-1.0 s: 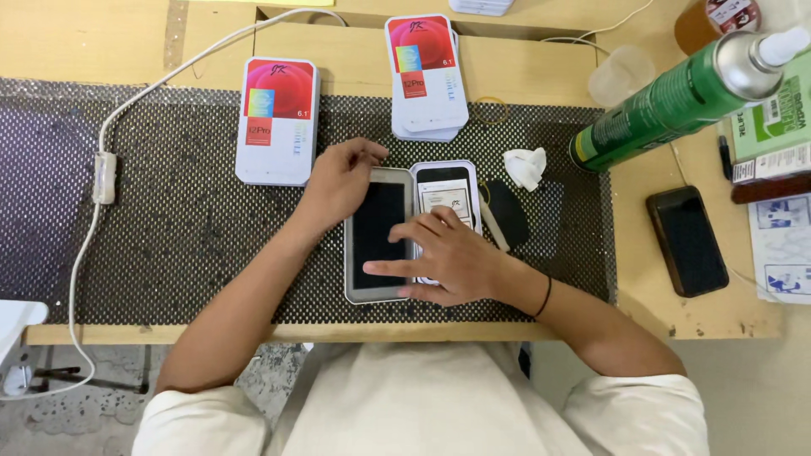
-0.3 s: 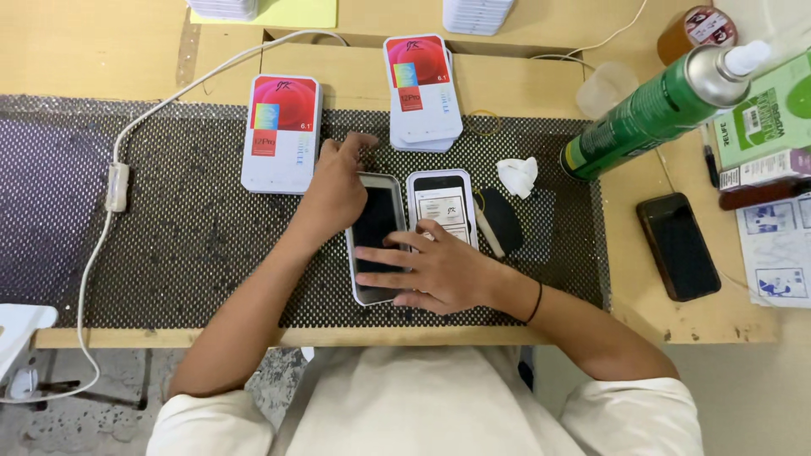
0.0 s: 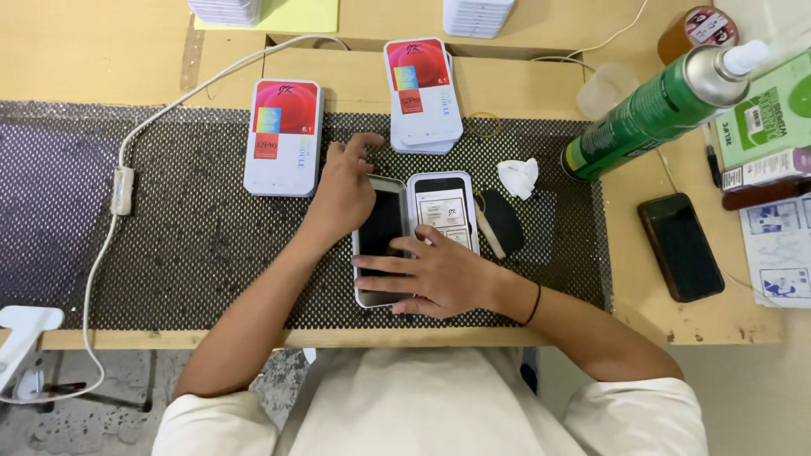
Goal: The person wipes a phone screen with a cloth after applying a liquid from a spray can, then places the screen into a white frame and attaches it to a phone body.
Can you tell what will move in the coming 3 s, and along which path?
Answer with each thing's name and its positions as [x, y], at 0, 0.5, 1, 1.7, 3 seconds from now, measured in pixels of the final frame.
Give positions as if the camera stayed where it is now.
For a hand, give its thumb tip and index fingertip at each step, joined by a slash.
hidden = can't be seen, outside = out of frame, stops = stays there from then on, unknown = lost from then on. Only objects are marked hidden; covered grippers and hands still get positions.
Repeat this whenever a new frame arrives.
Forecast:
red and white hinged screen protector case: [414, 237] [442, 230] [453, 232] [452, 233] [274, 130]
left hand: [355, 166]/[380, 139] [418, 199]/[424, 170] [456, 262]/[451, 178] [456, 250]/[439, 173] [309, 141]/[224, 90]
right hand: [391, 313]/[354, 284] [436, 304]/[426, 271] [467, 282]/[483, 262] [468, 277]/[465, 196] [457, 245]/[442, 194]

